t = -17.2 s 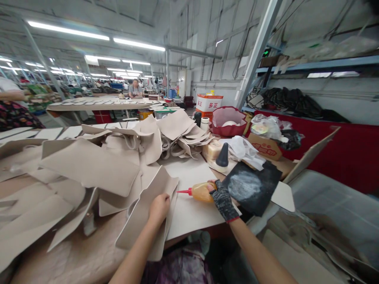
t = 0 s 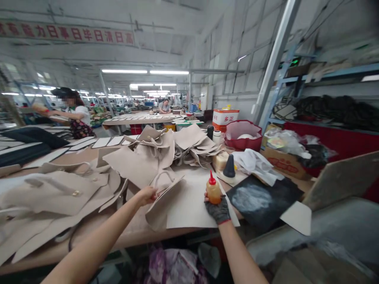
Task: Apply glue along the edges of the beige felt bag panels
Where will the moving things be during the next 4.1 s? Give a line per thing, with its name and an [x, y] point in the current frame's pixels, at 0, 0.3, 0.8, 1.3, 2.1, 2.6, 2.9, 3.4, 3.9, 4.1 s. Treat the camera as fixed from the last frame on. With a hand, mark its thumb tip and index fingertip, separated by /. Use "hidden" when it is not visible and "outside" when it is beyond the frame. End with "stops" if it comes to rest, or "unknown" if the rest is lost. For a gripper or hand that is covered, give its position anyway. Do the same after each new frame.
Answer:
glue squeeze bottle with red nozzle: [213, 192] [211, 191] [211, 191] [212, 191] [205, 192] [231, 185] [217, 193] stops
beige felt bag panel: [164, 200] [165, 196] [156, 194] [162, 189] [164, 193] [173, 197] [163, 189] stops
purple floral cloth: [175, 267] [175, 267] [175, 267] [175, 267] [175, 267] [175, 267] [175, 267] [192, 265] [172, 260] [172, 260]
left hand: [161, 181]/[159, 182] [163, 183]/[165, 179] [139, 184]/[147, 183] [188, 190]/[188, 187] [177, 199]/[180, 203] [189, 197]/[191, 196] [181, 190]/[181, 187] [201, 245]/[207, 243] [194, 215]/[196, 216] [176, 194]/[172, 192]
right hand: [217, 191]/[213, 188] [215, 188]/[211, 189] [215, 189]/[211, 189] [217, 189]/[211, 188] [212, 186]/[214, 186] [233, 181]/[233, 182] [222, 192]/[218, 192] [224, 191]/[218, 190] [223, 192]/[217, 191] [221, 194]/[219, 193]

